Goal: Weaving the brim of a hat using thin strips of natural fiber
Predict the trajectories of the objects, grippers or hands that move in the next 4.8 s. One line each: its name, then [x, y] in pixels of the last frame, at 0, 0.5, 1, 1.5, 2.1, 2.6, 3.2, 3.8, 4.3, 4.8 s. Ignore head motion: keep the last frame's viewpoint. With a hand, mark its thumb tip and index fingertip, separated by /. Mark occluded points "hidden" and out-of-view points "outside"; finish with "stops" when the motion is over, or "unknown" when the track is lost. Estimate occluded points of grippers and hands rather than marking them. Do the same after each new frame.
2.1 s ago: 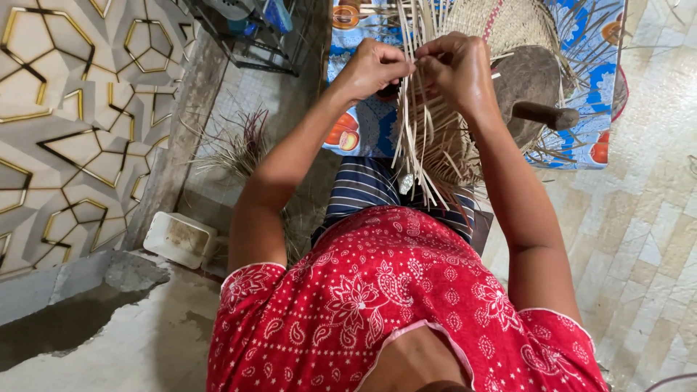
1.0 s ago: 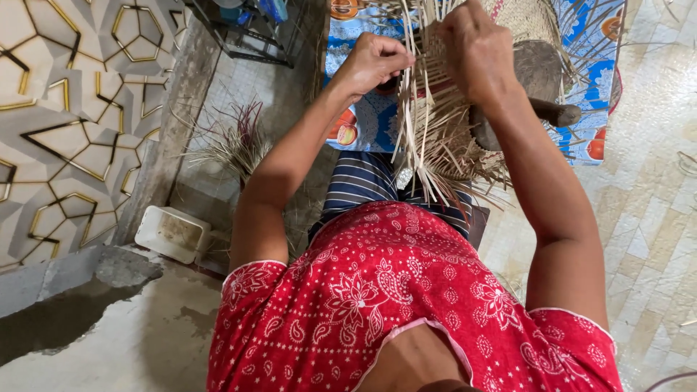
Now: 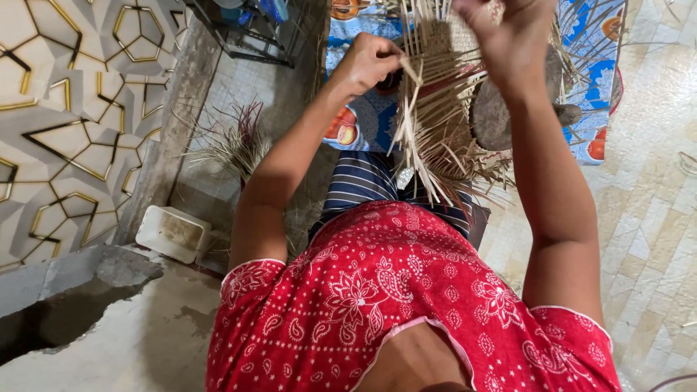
right hand: [447, 3]/outside [417, 53]/[414, 50] [414, 42]/[418, 50] [411, 75]/[414, 75] [413, 86]/[412, 74] [404, 81]/[409, 73] [435, 60]/[424, 82] [412, 67]/[410, 59] [417, 36]/[418, 39] [423, 50]/[427, 69]

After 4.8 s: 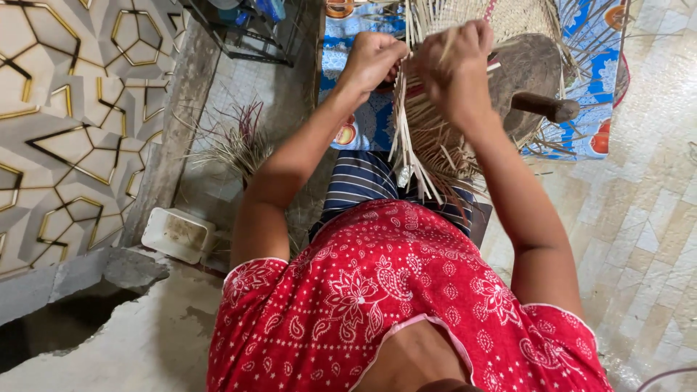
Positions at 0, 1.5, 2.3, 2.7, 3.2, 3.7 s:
partly woven straw hat: [468, 71] [474, 69] [476, 70] [436, 61] [460, 51] [490, 37]
left hand: [406, 50]/[405, 63] [418, 51]/[402, 71] [405, 49]/[409, 53] [376, 32]/[384, 33] unknown
right hand: [423, 47]/[427, 66] [416, 24]/[420, 29] [410, 72]/[413, 76] [509, 139]/[510, 134] [601, 93]/[607, 85] [604, 92]/[612, 83]

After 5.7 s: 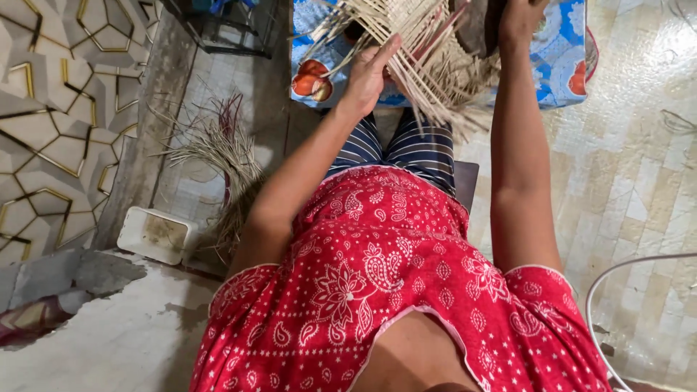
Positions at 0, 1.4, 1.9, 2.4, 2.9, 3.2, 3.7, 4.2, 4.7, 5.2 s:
partly woven straw hat: [438, 38] [430, 49] [425, 39] [422, 42] [423, 41] [420, 41] [422, 40] stops
round wooden weight with handle: [487, 20] [478, 32] stops
left hand: [394, 47]/[406, 49] [386, 73]/[381, 63] [371, 57]/[368, 55] [368, 58]/[369, 59] [363, 61]/[362, 67] [366, 58]/[373, 56] [359, 55]/[368, 55] [366, 57]/[370, 56] stops
right hand: outside [400, 59]/[395, 51] [349, 108]/[339, 100] [389, 95]/[377, 94] [363, 47]/[362, 41] [372, 61]/[368, 63] [374, 72]/[374, 68] [371, 72]/[374, 72] [368, 82]/[364, 79] [385, 63]/[374, 49]

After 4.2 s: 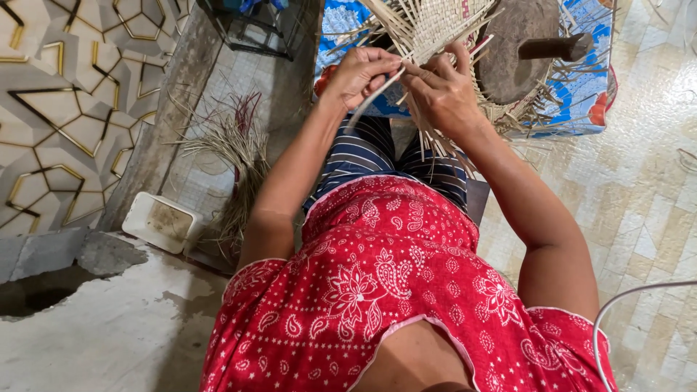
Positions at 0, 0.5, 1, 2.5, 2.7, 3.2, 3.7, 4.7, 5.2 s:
left hand: [397, 63]/[401, 62] [402, 58]/[407, 61] [401, 60]/[405, 63] [402, 63]/[411, 59] [404, 65]/[407, 60] [405, 55]/[400, 77] [409, 57]/[408, 54] [411, 55]/[402, 61] [414, 54]/[406, 48]
right hand: [403, 78]/[405, 78] [399, 87]/[395, 84] [417, 70]/[408, 55] [399, 44]/[401, 47] [402, 40]/[404, 41] [411, 64]/[411, 63] [404, 23]/[409, 26] [425, 117]/[424, 122] [418, 86]/[414, 86]

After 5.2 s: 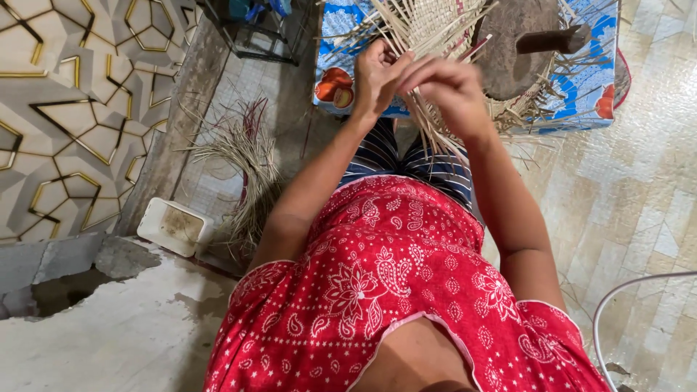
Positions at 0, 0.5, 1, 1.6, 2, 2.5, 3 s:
left hand: [412, 59]/[404, 54] [411, 59]/[404, 52] [409, 58]/[402, 51] [406, 56]/[395, 54] [406, 57]/[399, 62] [408, 57]/[405, 55] [412, 63]/[404, 77]
right hand: [414, 89]/[411, 89] [415, 96]/[410, 97] [414, 104]/[410, 104] [409, 108]/[405, 108] [405, 112]/[401, 114] stops

